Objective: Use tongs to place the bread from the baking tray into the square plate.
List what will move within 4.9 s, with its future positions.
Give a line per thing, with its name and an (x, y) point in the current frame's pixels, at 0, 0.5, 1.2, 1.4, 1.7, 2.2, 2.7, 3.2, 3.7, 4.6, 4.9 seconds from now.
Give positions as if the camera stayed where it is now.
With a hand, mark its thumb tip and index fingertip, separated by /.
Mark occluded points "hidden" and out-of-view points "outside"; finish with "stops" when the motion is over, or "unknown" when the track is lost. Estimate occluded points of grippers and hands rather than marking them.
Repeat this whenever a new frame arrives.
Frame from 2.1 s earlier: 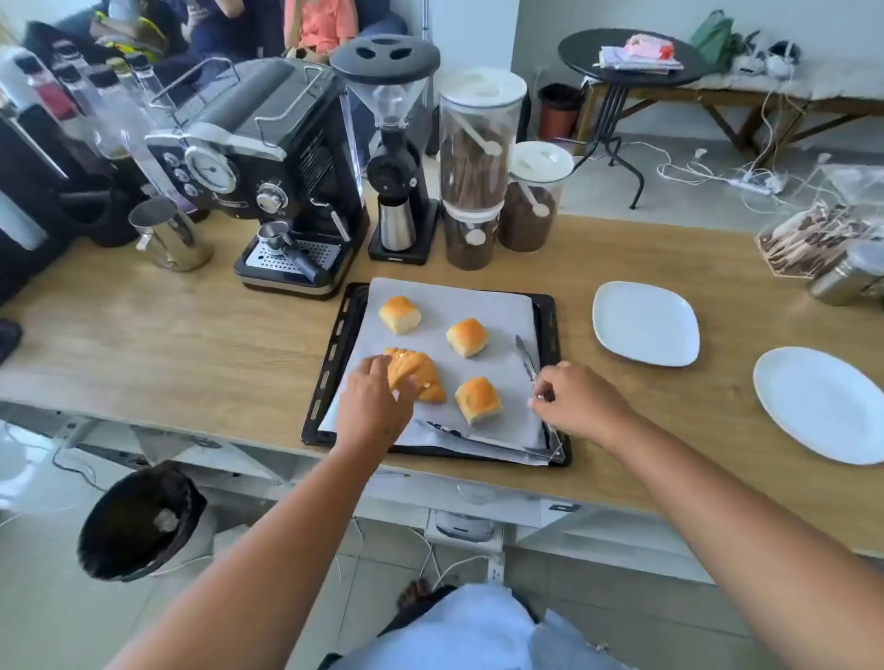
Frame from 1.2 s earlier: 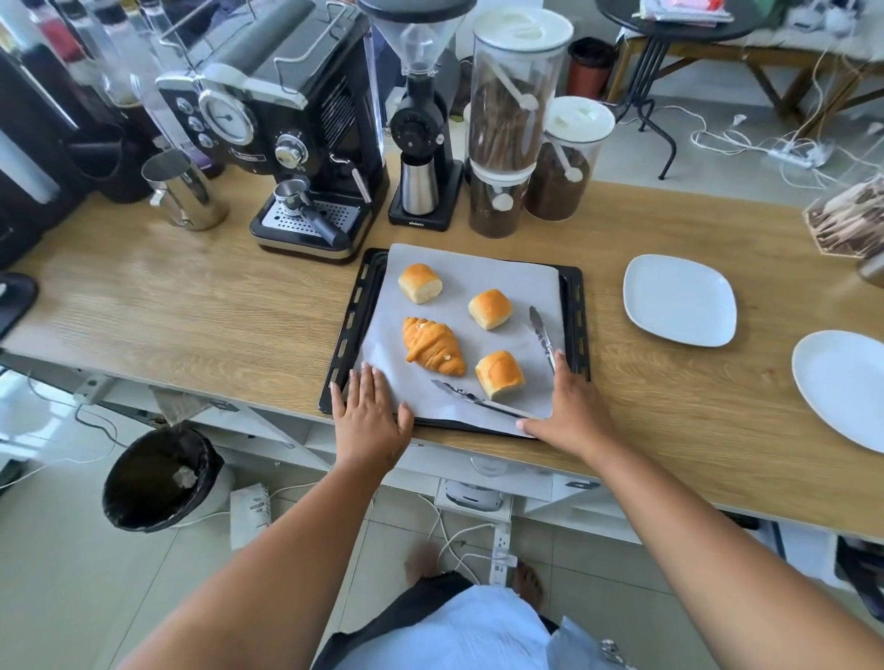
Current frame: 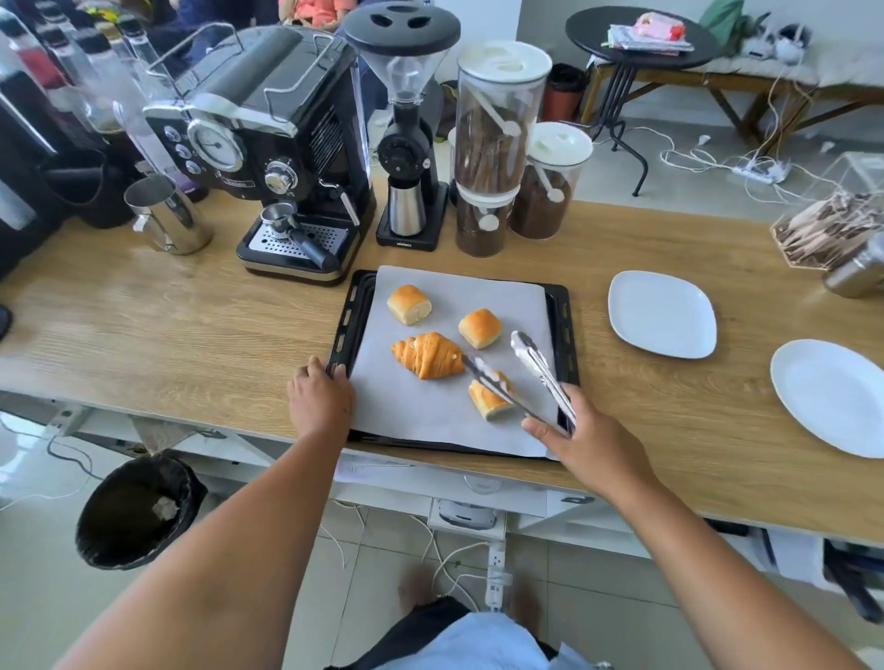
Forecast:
metal tongs: (528, 385) (525, 423) (575, 408) (610, 382) (671, 332) (661, 333) (661, 316) (546, 350) (541, 349) (704, 337) (698, 337)
small bread roll: (490, 395) (496, 391) (547, 371) (586, 343) (659, 300) (652, 308) stops
small bread roll: (479, 329) (479, 329) (479, 329) (479, 329) (479, 329) (479, 329) (479, 329) (479, 329) (517, 323) (700, 312) (691, 314)
left hand: (336, 367)/(313, 364) (349, 364)/(325, 376) (382, 367)/(358, 378) (381, 366)/(358, 376) (381, 366)/(357, 376) (381, 365)/(357, 376) (417, 370)/(398, 338) (423, 385)/(406, 353) (405, 375)/(395, 357) (378, 363)/(355, 362) (378, 362)/(355, 363)
right hand: (529, 415)/(558, 383) (527, 447)/(558, 431) (579, 433)/(602, 419) (614, 405)/(633, 401) (668, 352)/(684, 368) (660, 350)/(680, 365) (647, 338)/(685, 344) (546, 377)/(574, 368) (548, 366)/(566, 362) (695, 355)/(714, 370) (688, 354)/(705, 366)

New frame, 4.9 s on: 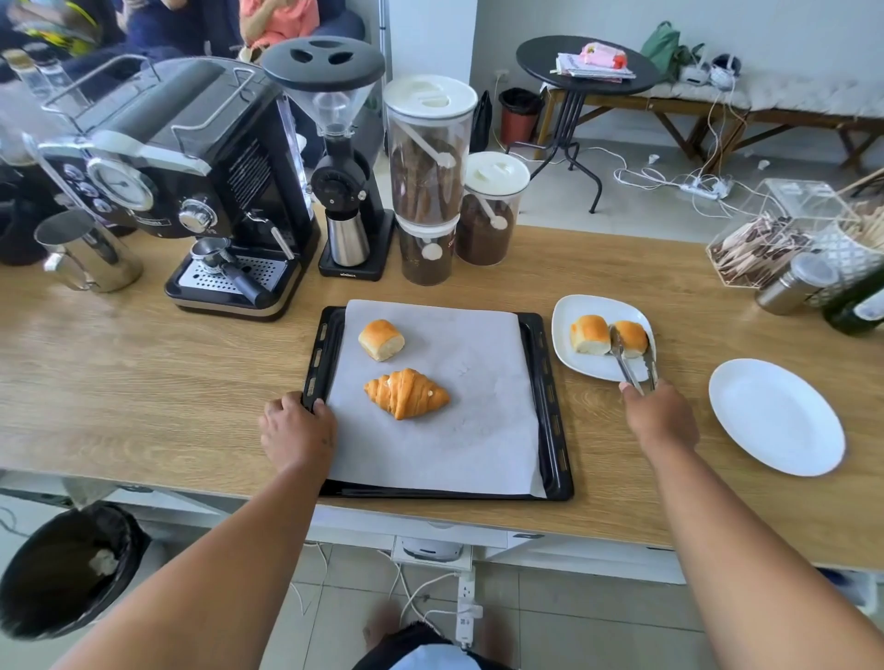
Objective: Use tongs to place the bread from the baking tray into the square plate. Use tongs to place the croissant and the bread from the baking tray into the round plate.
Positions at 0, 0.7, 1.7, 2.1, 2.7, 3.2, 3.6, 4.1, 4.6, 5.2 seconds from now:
metal tongs: (635, 363) (660, 347) (493, 454) (574, 555) outside outside (860, 600) outside (829, 452) (824, 499)
small bread roll: (381, 340) (381, 340) (355, 386) (441, 421) (603, 492) (655, 474) (663, 486) (675, 489) (667, 481) (668, 484)
golden croissant: (406, 394) (406, 394) (388, 450) (473, 505) (624, 594) (678, 592) (775, 507) (851, 420) (786, 420) (779, 423)
black baking tray lined with parchment: (434, 398) (440, 400) (422, 453) (523, 496) (667, 598) (703, 579) (705, 606) (724, 612) stops
left hand: (316, 402)/(293, 403) (331, 404)/(310, 423) (314, 465)/(304, 472) (407, 526)/(389, 524) (574, 595)/(534, 573) (608, 557)/(580, 546) (608, 554)/(587, 549) (635, 558)/(608, 553) (640, 556)/(594, 540) (632, 558)/(602, 548)
right hand: (627, 381)/(645, 391) (645, 372)/(682, 381) (511, 505)/(523, 424) (605, 620)/(601, 504) outside/(761, 630) outside/(807, 647) outside outside (831, 478)/(851, 480) (834, 553)/(857, 528)

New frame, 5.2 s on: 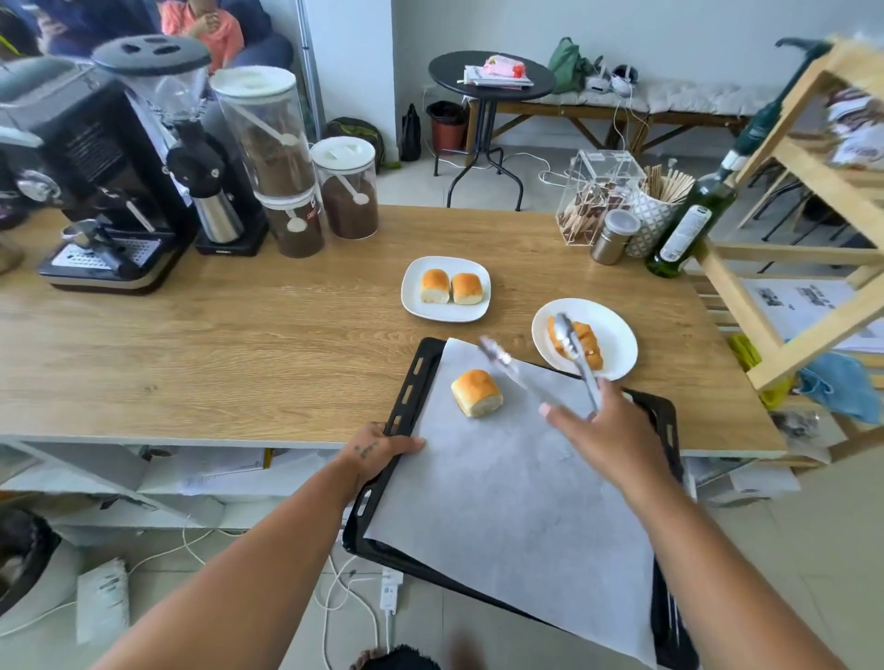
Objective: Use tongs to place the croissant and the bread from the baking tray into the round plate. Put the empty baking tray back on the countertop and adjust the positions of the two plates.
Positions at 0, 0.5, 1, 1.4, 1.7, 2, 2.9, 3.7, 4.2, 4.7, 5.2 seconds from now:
metal tongs: (550, 370) (505, 443) (526, 448) (549, 440) (577, 403) (653, 346) (638, 344) (520, 456) (495, 452) (397, 423) (261, 390)
small bread roll: (477, 394) (484, 409) (502, 411) (518, 400) (537, 365) (625, 318) (609, 330) stops
black baking tray lined with parchment: (528, 495) (523, 513) (540, 515) (562, 498) (557, 491) (558, 480) (538, 479) (521, 466) (492, 452) (388, 429) (260, 398)
left hand: (427, 446)/(417, 449) (424, 462)/(414, 465) (438, 460)/(430, 463) (462, 452)/(448, 454) (462, 445)/(456, 447) (460, 442)/(452, 445) (435, 450)/(428, 452) (427, 440)/(416, 443) (384, 440)/(372, 444) (230, 391)/(250, 416) (134, 384)/(134, 389)
right hand: (544, 405)/(582, 394) (507, 478)/(546, 463) (530, 474)/(567, 449) (555, 462)/(582, 439) (583, 430)/(594, 434) (657, 366)/(672, 359) (639, 363)/(661, 371) (529, 503)/(558, 441) (634, 440)/(631, 443) (519, 390)/(522, 393) (378, 362)/(384, 368)

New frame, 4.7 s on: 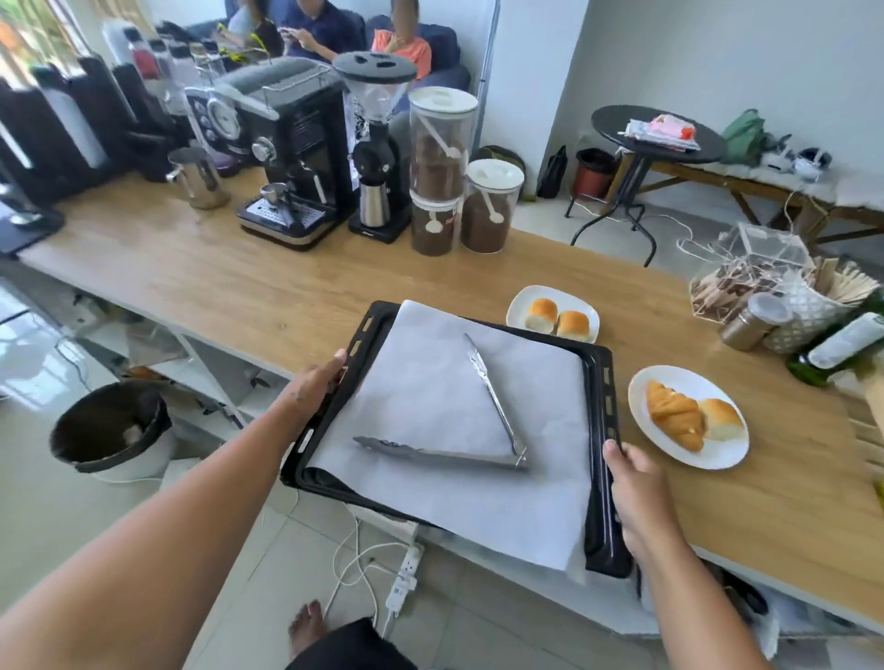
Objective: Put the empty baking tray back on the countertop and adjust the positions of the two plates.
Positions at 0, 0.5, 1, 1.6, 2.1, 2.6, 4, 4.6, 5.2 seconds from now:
metal tongs: (472, 426) (367, 358) (357, 327) stops
small bread roll: (541, 315) (541, 315) (541, 315) (541, 315) (541, 315) (541, 315) (544, 281) stops
small bread roll: (573, 326) (573, 326) (573, 326) (573, 326) (573, 326) (573, 326) (573, 288) stops
black baking tray lined with parchment: (463, 428) (366, 366) (360, 331) (368, 322) stops
white square plate: (552, 319) (552, 319) (552, 319) (552, 319) (552, 319) (552, 319) (555, 284) stops
left hand: (346, 345)/(350, 373) (274, 317)/(272, 321) (288, 282)/(286, 287) (289, 278)/(285, 292) (294, 265)/(283, 260) (446, 279)/(447, 279) (518, 288)/(514, 289) (525, 271)/(506, 276) (616, 356)/(615, 354)
right hand: (603, 439)/(603, 445) (471, 365)/(473, 374) (455, 352)/(446, 364) (456, 344)/(466, 351) (465, 341)/(471, 350) (560, 357)/(566, 362) (591, 307)/(588, 303) (608, 302)/(611, 303) (757, 387)/(750, 381)

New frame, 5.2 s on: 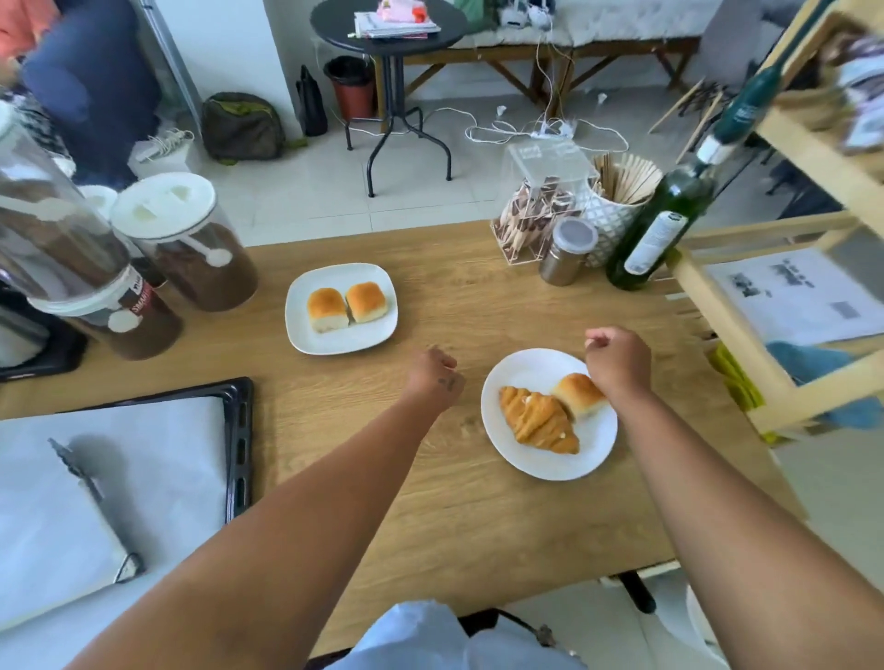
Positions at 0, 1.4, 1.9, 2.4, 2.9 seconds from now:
small bread roll: (579, 395) (526, 359) (503, 318) (500, 317) (486, 311)
golden croissant: (537, 420) (476, 360) (457, 322) (455, 321) (441, 311)
white round plate: (548, 414) (492, 360) (472, 322) (472, 320) (458, 312)
left hand: (451, 379)/(449, 370) (429, 377)/(428, 359) (413, 344)/(423, 331) (328, 325)/(319, 322) (294, 357)/(292, 348)
right hand: (598, 343)/(588, 334) (550, 364)/(546, 352) (525, 324)/(517, 311) (522, 321)/(520, 308) (509, 315)/(508, 305)

